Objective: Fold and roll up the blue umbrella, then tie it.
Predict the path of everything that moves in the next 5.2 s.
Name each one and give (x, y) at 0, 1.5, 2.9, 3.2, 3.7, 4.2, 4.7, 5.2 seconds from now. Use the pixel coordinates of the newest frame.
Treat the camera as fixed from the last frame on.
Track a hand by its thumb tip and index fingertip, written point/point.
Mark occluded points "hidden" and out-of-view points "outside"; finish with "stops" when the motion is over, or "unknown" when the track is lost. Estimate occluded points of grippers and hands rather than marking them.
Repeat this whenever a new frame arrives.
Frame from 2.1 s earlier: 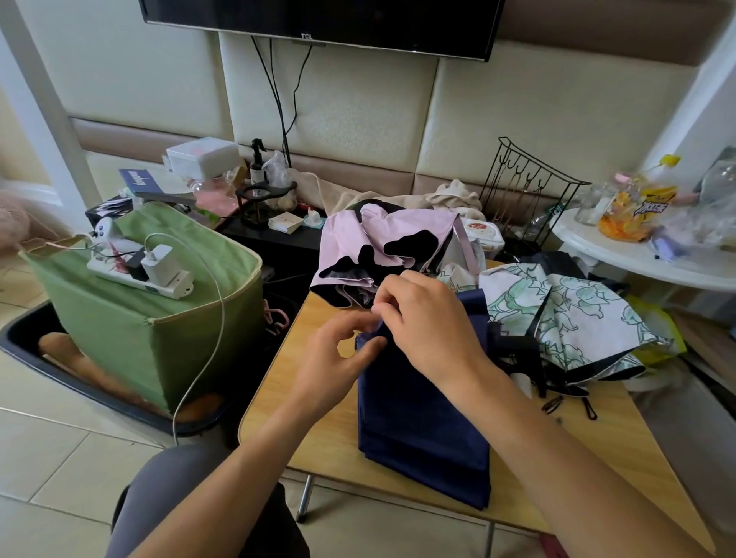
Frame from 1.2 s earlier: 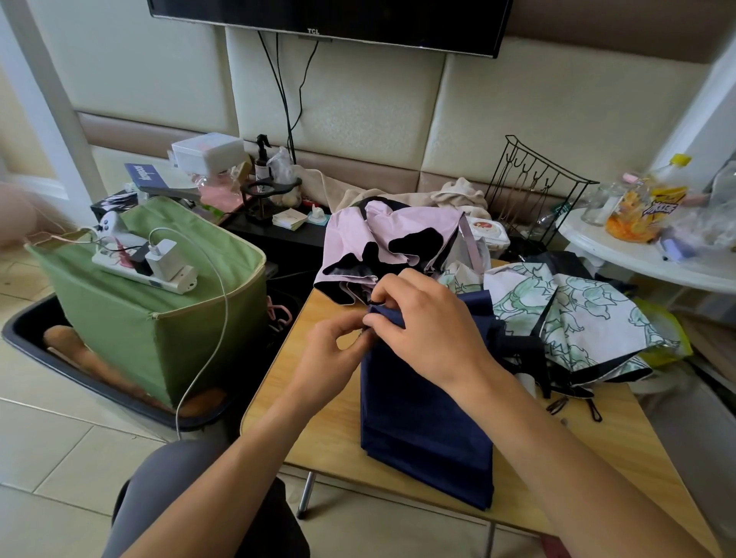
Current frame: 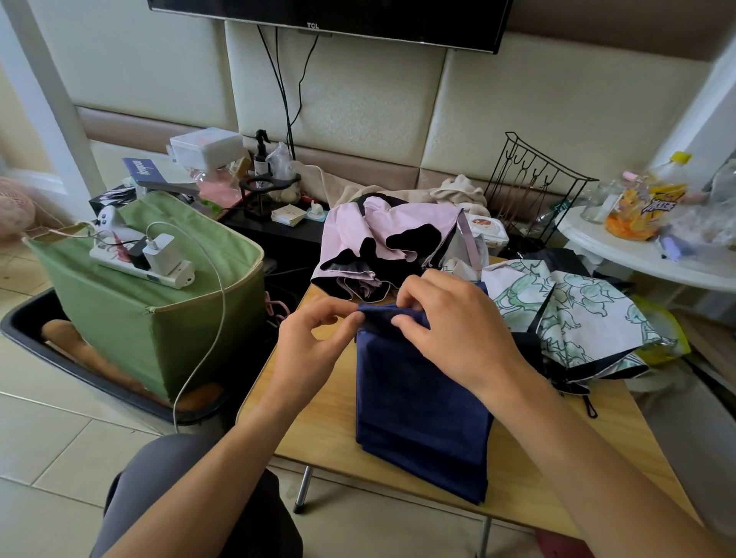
navy blue folding umbrella: (419, 397) (427, 387) (426, 377) (430, 374) (423, 394) stops
left hand: (358, 314)/(364, 311) (381, 401)/(384, 386) (380, 300)/(374, 309) (385, 294)/(380, 294) (383, 300)/(382, 290) (407, 312)/(405, 293) (398, 307)/(404, 310) (406, 304)/(410, 313)
right hand: (396, 316)/(407, 311) (393, 403)/(380, 362) (468, 284)/(467, 280) (479, 268)/(478, 261) (456, 278)/(471, 305) (447, 308)/(445, 292) (447, 276)/(444, 288) (441, 294)/(440, 296)

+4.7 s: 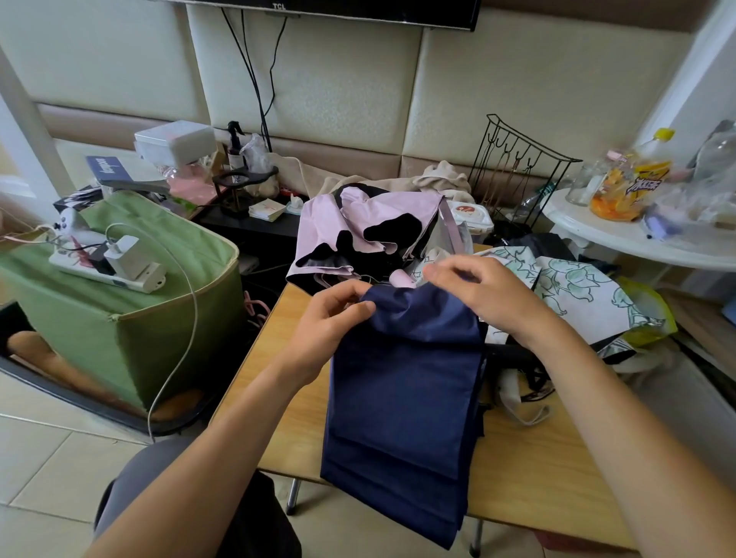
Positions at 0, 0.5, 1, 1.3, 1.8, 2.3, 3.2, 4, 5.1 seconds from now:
navy blue folding umbrella: (406, 385) (406, 390) (404, 393) (404, 390) (404, 390) (406, 388) (406, 386) (396, 397) (406, 411)
left hand: (374, 303)/(381, 306) (382, 300)/(387, 309) (383, 307)/(396, 302) (383, 310)/(389, 297) (377, 302)/(375, 303) (366, 293)/(367, 294) (368, 293)/(364, 286) (374, 425)/(381, 416) (345, 414)/(379, 414)
right hand: (422, 269)/(422, 281) (417, 288)/(418, 289) (426, 315)/(394, 294) (422, 283)/(408, 277) (432, 274)/(411, 286) (419, 294)/(427, 272) (426, 296)/(432, 291) (403, 447)/(399, 436) (399, 363)/(409, 342)

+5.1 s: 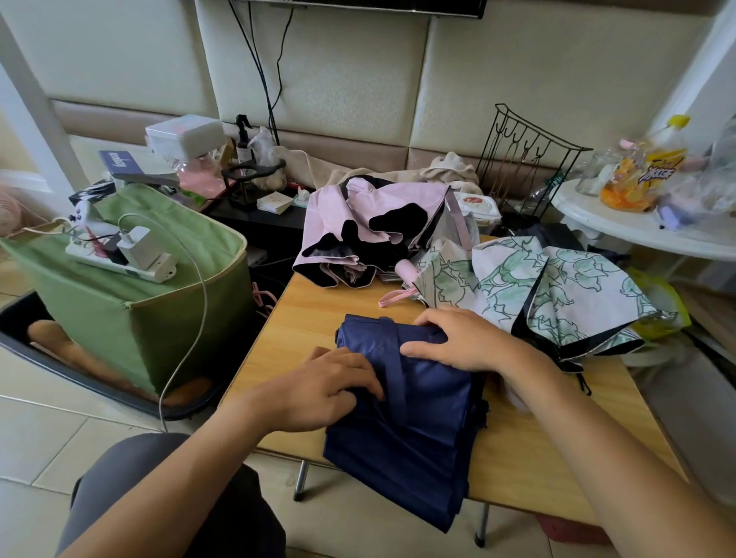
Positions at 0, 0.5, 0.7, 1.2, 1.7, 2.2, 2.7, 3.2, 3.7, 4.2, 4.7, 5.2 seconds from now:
navy blue folding umbrella: (409, 397) (411, 394) (408, 392) (409, 392) (398, 376) (390, 375) (396, 373) (394, 372) (409, 356) (411, 364) (427, 355) (419, 356)
left hand: (349, 398)/(383, 399) (368, 374)/(386, 383) (366, 330)/(369, 342) (370, 316)/(360, 324) (371, 324)/(337, 347) (359, 352)/(337, 342) (354, 354)/(342, 322) (351, 355)/(343, 321) (349, 355)/(347, 319) (370, 328)/(400, 308) (411, 346)/(415, 334) (390, 331)/(400, 346)
right hand: (403, 350)/(413, 331) (406, 375)/(418, 340) (397, 342)/(418, 333) (413, 370)/(428, 345) (415, 349)/(438, 330) (400, 349)/(431, 331) (419, 325)/(425, 312) (418, 319)/(432, 338) (446, 278)/(461, 265) (462, 273)/(479, 296) (485, 245)/(493, 258) (455, 275)/(477, 279)

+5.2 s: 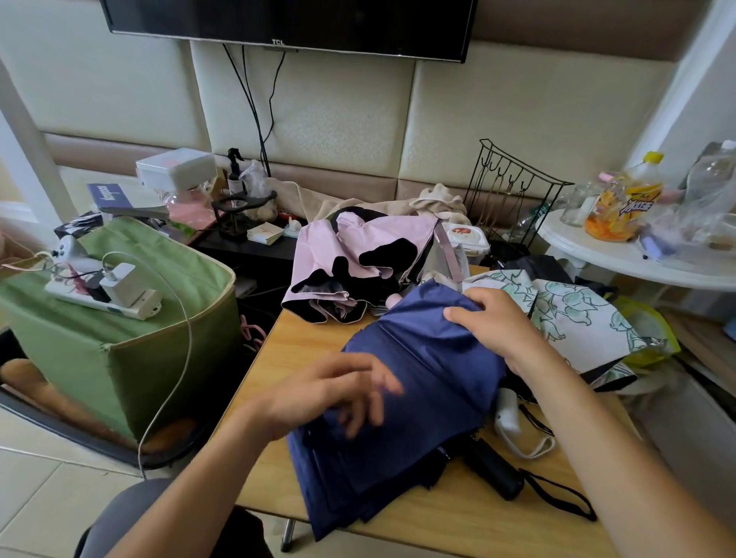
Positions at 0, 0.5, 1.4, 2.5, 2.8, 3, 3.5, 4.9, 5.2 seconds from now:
navy blue folding umbrella: (412, 397) (383, 424) (384, 423) (381, 410) (381, 412) (378, 414) (368, 436) (375, 424) (374, 422)
left hand: (381, 376)/(392, 390) (349, 317)/(359, 326) (388, 319)/(387, 317) (372, 294)/(378, 309) (368, 292)/(371, 306) (363, 287)/(363, 311) (352, 353)/(352, 356) (350, 343)/(350, 337) (343, 335)/(341, 337)
right hand: (446, 312)/(468, 317) (387, 381)/(372, 357) (416, 334)/(409, 329) (406, 322)/(413, 318) (416, 333)/(425, 333) (402, 348)/(412, 345) (352, 372)/(371, 377) (362, 328)/(350, 333) (369, 320)/(357, 325)

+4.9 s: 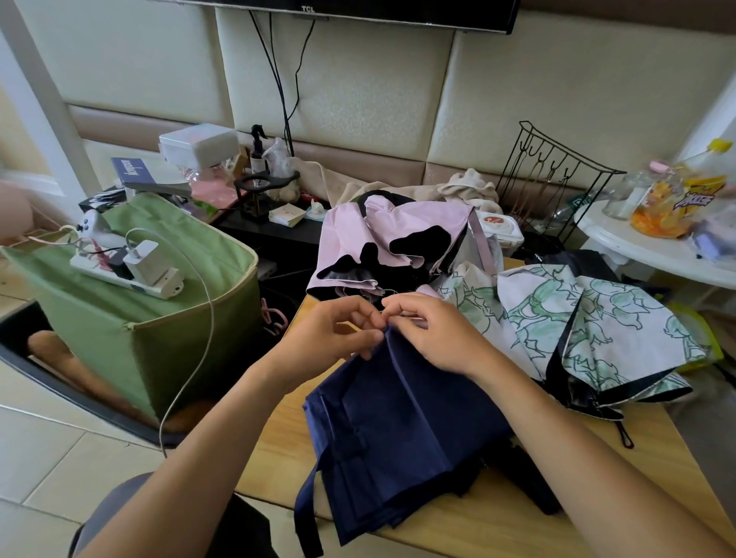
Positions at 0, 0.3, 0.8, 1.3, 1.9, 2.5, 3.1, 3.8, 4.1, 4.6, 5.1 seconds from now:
navy blue folding umbrella: (405, 423) (404, 422) (404, 421) (405, 422) (403, 427) (397, 435) (390, 440) (403, 430) (405, 426) (408, 420) (402, 431)
left hand: (382, 336)/(382, 330) (373, 327)/(372, 329) (377, 322)/(379, 328) (373, 320)/(377, 328) (371, 331)/(365, 343) (370, 357)/(356, 348) (352, 373)/(347, 375) (352, 388)/(335, 361) (351, 389)/(340, 364) (349, 390)/(341, 364) (347, 387)/(331, 374)
right hand: (393, 320)/(380, 326) (400, 312)/(388, 318) (395, 313)/(387, 325) (392, 317)/(382, 329) (386, 322)/(378, 332) (384, 342)/(377, 311) (383, 346)/(388, 315) (393, 380)/(421, 371) (416, 338)/(410, 363) (447, 317)/(444, 328) (390, 367)/(413, 353)

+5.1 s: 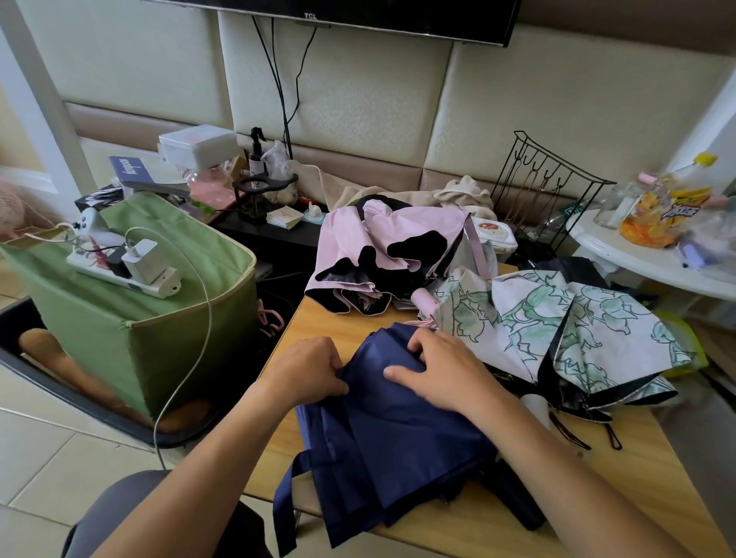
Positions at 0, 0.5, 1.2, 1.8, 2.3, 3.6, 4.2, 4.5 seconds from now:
navy blue folding umbrella: (397, 431) (399, 433) (402, 426) (408, 430) (421, 419) (427, 404) (423, 410) (420, 411)
left hand: (344, 387)/(328, 375) (372, 371)/(335, 381) (379, 372)/(359, 371) (395, 381)/(388, 374) (396, 378)/(400, 358) (384, 369)/(393, 346) (384, 376)/(396, 354) (379, 377)/(392, 355)
right hand: (387, 368)/(409, 355) (382, 372)/(407, 354) (394, 363)/(412, 351) (393, 382)/(417, 358) (459, 292)/(451, 314) (495, 257)/(464, 270) (478, 274)/(470, 272) (473, 295)/(473, 294)

